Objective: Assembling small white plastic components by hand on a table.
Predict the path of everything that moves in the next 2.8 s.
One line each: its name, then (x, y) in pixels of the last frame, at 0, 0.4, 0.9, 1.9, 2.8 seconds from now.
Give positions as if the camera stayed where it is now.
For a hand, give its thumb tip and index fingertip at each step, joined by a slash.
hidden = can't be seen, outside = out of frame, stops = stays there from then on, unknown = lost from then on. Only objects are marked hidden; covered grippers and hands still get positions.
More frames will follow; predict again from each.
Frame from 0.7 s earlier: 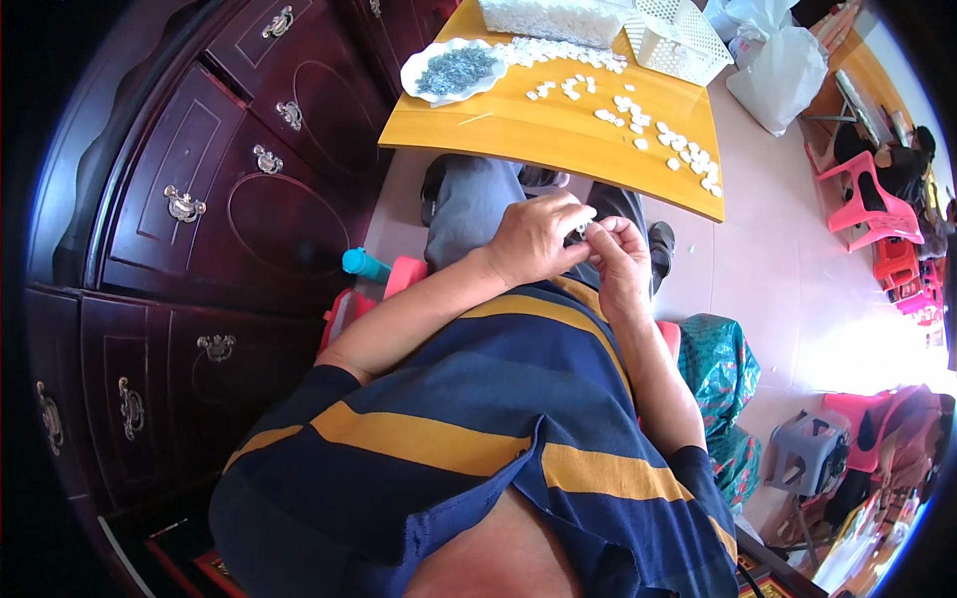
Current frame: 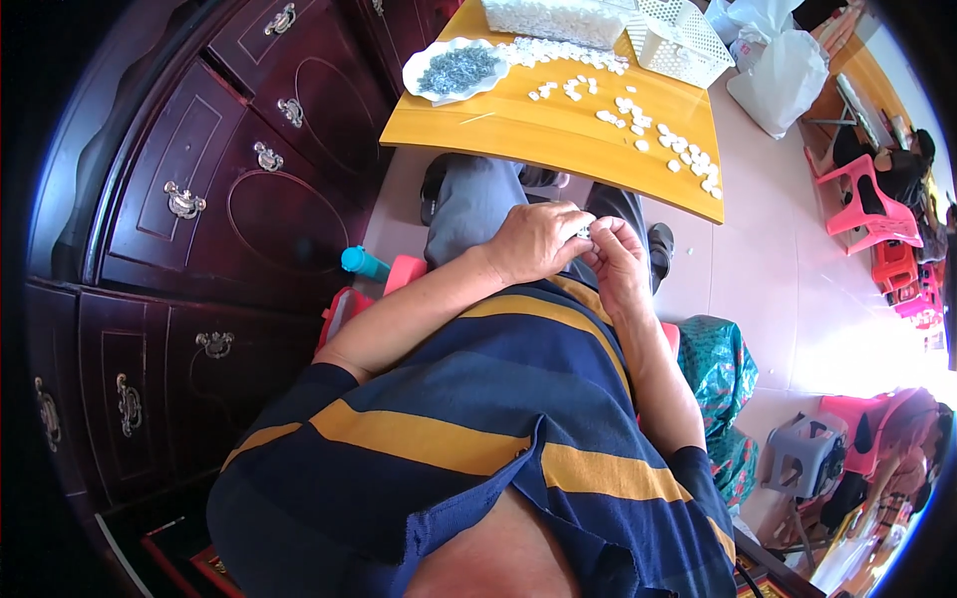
small white plastic component: (583, 232) (584, 234) (585, 231) (653, 163) hidden
left hand: (588, 243)/(588, 221) (590, 244)/(589, 224) (590, 238)/(592, 220) (608, 157)/(612, 147) (608, 138)/(604, 137)
right hand: (601, 224)/(600, 224) (598, 224)/(601, 225) (599, 227)/(603, 229) (621, 219)/(620, 215) (652, 157)/(651, 149)

